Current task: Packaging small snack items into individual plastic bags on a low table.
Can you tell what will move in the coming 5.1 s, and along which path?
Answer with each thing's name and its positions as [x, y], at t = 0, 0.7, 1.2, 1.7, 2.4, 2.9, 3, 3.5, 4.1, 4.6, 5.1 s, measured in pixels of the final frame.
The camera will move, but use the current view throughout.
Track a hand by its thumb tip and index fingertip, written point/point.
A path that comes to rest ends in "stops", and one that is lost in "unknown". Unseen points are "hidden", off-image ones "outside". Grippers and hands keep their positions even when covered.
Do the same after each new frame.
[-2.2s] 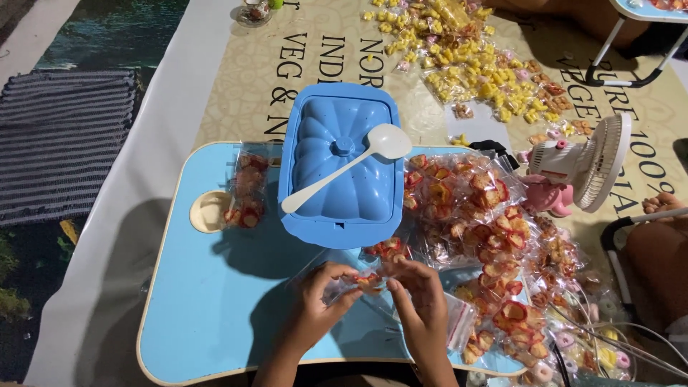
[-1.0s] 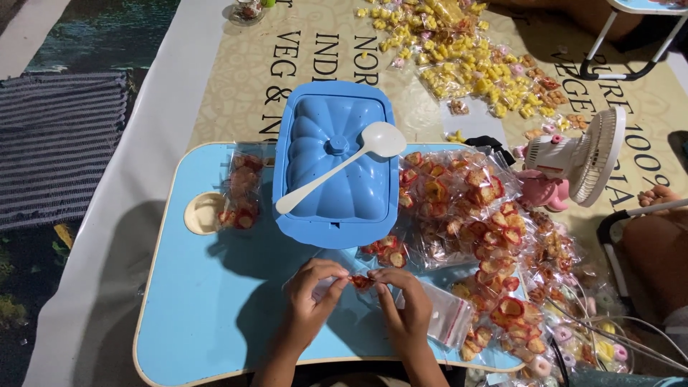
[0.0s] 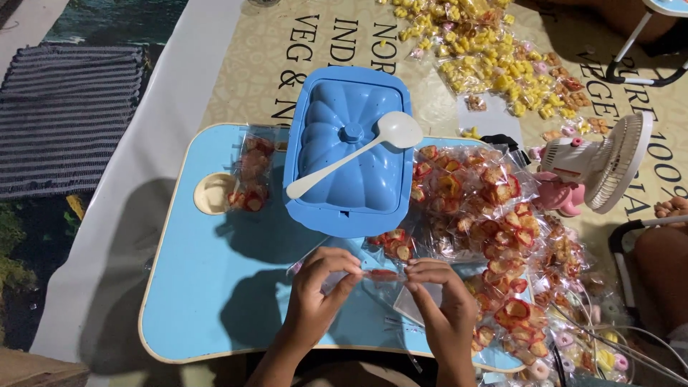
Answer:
small clear bag of red-edged snacks: [382, 276] [383, 274] [382, 269] [380, 271] [403, 277] [375, 270] [374, 266] [364, 258] [364, 258] [365, 259] [372, 259]
left hand: [363, 280]/[357, 272] [361, 273]/[362, 262] [364, 270]/[369, 251] [357, 269]/[367, 257] [339, 252]/[347, 237] [382, 285]/[380, 250] [380, 283]/[381, 249] [366, 272]/[362, 249] [366, 271]/[357, 249] [361, 266]/[355, 247] [374, 269]/[363, 254]
right hand: [404, 288]/[409, 281] [406, 279]/[413, 270] [394, 279]/[399, 256] [397, 270]/[398, 264] [420, 261]/[419, 253] [400, 261]/[402, 249] [399, 262]/[401, 249] [382, 269]/[387, 249] [373, 276]/[382, 250] [378, 270]/[389, 242] [388, 260]/[394, 243]

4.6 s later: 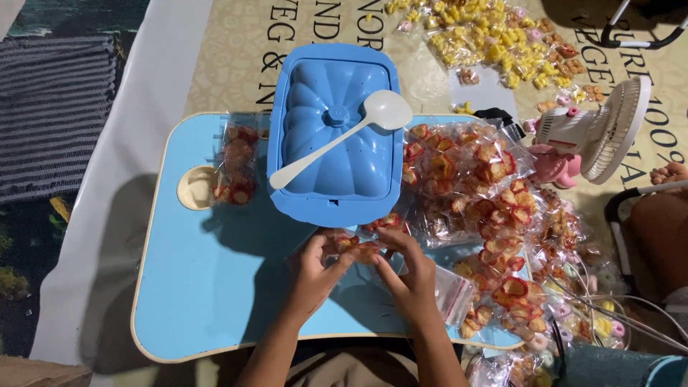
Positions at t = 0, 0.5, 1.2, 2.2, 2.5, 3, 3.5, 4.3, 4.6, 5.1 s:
small clear bag of red-edged snacks: [358, 249] [364, 249] [364, 254] [364, 252] [366, 251] [368, 256] [373, 259] [369, 255] stops
left hand: [354, 257]/[347, 237] [367, 259]/[356, 244] [368, 261]/[358, 244] [372, 263]/[361, 249] [361, 253]/[353, 246] [368, 256]/[361, 238] [372, 255]/[364, 246] [364, 248]/[361, 243] [361, 248]/[359, 243] [365, 258]/[358, 252]
right hand: [371, 260]/[381, 230] [380, 250]/[386, 232] [370, 257]/[377, 240] [380, 251]/[380, 239] [384, 245]/[386, 237] [385, 245]/[387, 241] [387, 246]/[387, 242] [376, 255]/[381, 244] [374, 259]/[379, 244] [375, 262]/[378, 248]

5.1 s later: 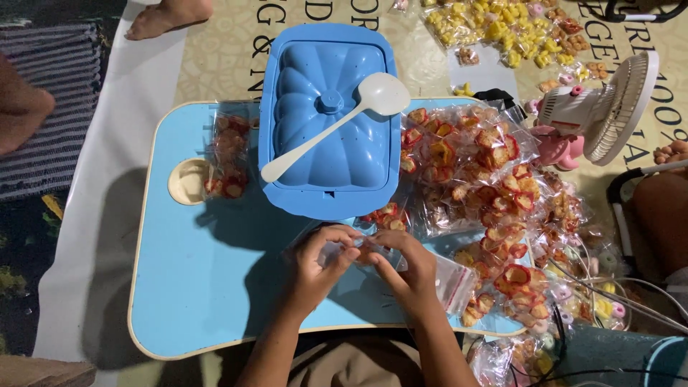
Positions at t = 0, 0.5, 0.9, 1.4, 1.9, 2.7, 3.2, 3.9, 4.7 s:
small clear bag of red-edged snacks: [361, 247] [490, 273] [615, 286] [570, 197] hidden hidden hidden hidden hidden
bunch of bagged red-edged snacks: [496, 146] [496, 146] [496, 146] [496, 146] [496, 146] [515, 148] [571, 150] [581, 168] hidden
left hand: [360, 250]/[353, 244] [329, 259]/[325, 270] [330, 259]/[322, 273] [335, 256]/[326, 270] stops
right hand: [371, 253]/[373, 240] [527, 274]/[527, 269] [665, 290]/[662, 292] [588, 174]/[586, 167] [479, 144]/[493, 90] [497, 151]/[498, 125] [565, 143]/[579, 121] [571, 154]/[596, 135] [443, 172]/[458, 101]

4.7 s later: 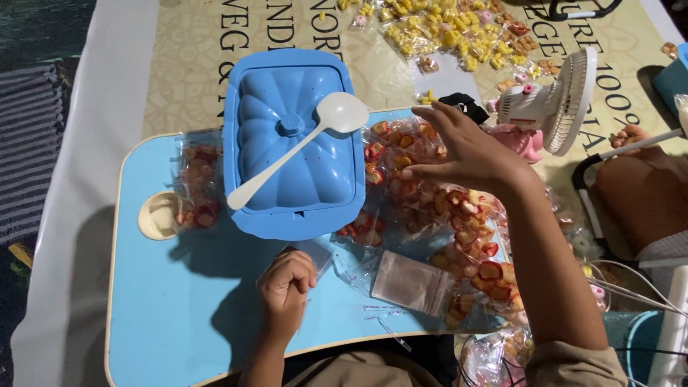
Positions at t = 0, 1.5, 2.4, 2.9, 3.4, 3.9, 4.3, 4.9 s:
bunch of bagged red and yellow snacks: [404, 164] [417, 154] [437, 146] [455, 140] [487, 148] [521, 162] hidden hidden
cluster of red-edged snack packets: [470, 210] [470, 210] [470, 210] [470, 210] [470, 210] [470, 210] [478, 216] [505, 198]
right hand: [407, 179]/[416, 111] [416, 170]/[424, 130] [443, 155]/[446, 121] [461, 149]/[461, 115] [501, 155]/[508, 124] [543, 173]/[557, 144] [460, 253]/[460, 193] [492, 202]/[502, 168]

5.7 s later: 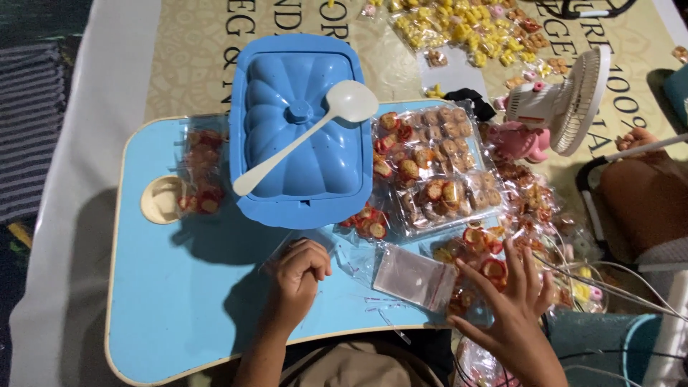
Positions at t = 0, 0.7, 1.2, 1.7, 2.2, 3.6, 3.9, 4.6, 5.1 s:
pile of red-edged snack packets: [491, 271] [477, 255] [477, 256] [482, 253] [486, 248] [516, 237] [519, 233] [533, 212] hidden
right hand: [450, 323]/[461, 267] [439, 313]/[444, 271] [444, 291]/[453, 262] [452, 278]/[454, 260] [454, 274]/[459, 253] [487, 248]/[495, 243] [496, 245]/[507, 237] [532, 218]/[532, 215] [470, 259]/[499, 226]

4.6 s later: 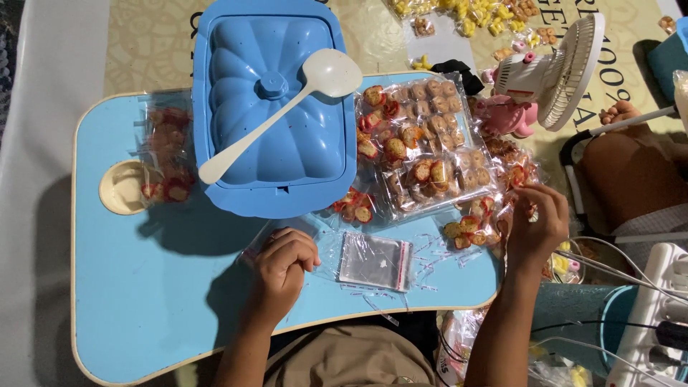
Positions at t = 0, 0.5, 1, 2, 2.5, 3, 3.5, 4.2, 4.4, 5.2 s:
small clear bag of golden snacks: [464, 231] [464, 231] [477, 225] [502, 205] hidden hidden hidden hidden hidden hidden
handful of red-edged snack packets: [382, 125] [382, 125] [382, 125] [382, 125] [382, 125] [382, 125] [374, 128] [397, 122] [423, 122] [520, 129]
right hand: [519, 194]/[520, 192] [457, 238]/[486, 204] [465, 236]/[481, 210] [504, 216]/[510, 203] [507, 207]/[508, 195] [417, 143]/[424, 104] [369, 135]/[393, 81] [413, 130]/[418, 87] [434, 128]/[442, 91] [540, 127]/[558, 110]

